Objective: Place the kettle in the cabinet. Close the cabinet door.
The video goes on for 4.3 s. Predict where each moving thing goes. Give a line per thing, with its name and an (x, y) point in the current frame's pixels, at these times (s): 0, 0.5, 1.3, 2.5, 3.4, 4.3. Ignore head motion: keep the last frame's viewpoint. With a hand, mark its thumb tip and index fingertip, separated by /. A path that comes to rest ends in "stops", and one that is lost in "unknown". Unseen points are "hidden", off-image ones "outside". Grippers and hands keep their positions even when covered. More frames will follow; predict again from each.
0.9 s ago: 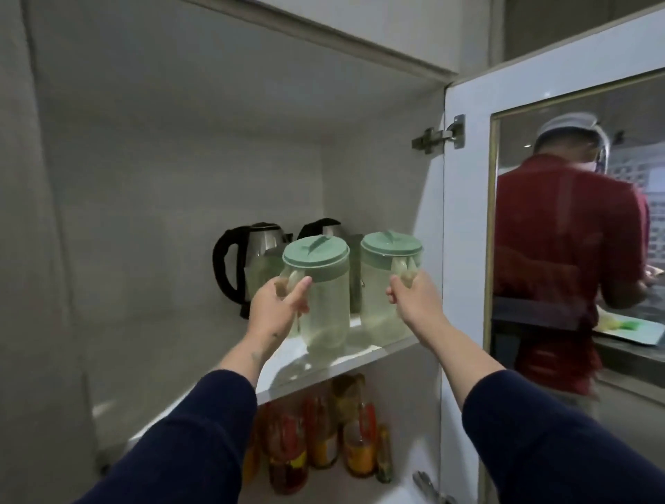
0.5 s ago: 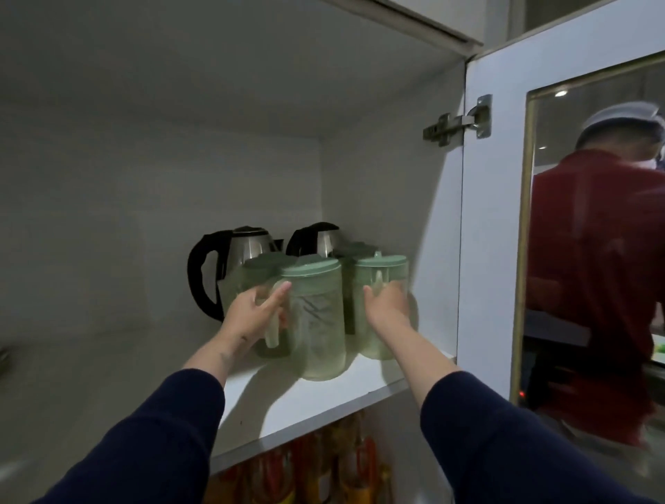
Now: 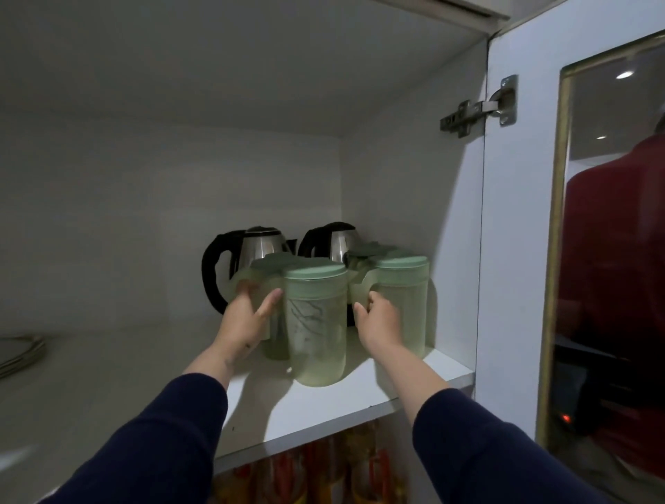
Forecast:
wood-framed glass cabinet door: (592, 270) (592, 270) (592, 270) outside (348, 382) (333, 358)
left hand: (281, 288)/(259, 282) (255, 342)/(244, 337) unknown
right hand: (360, 302)/(369, 293) (391, 351)/(400, 341) unknown

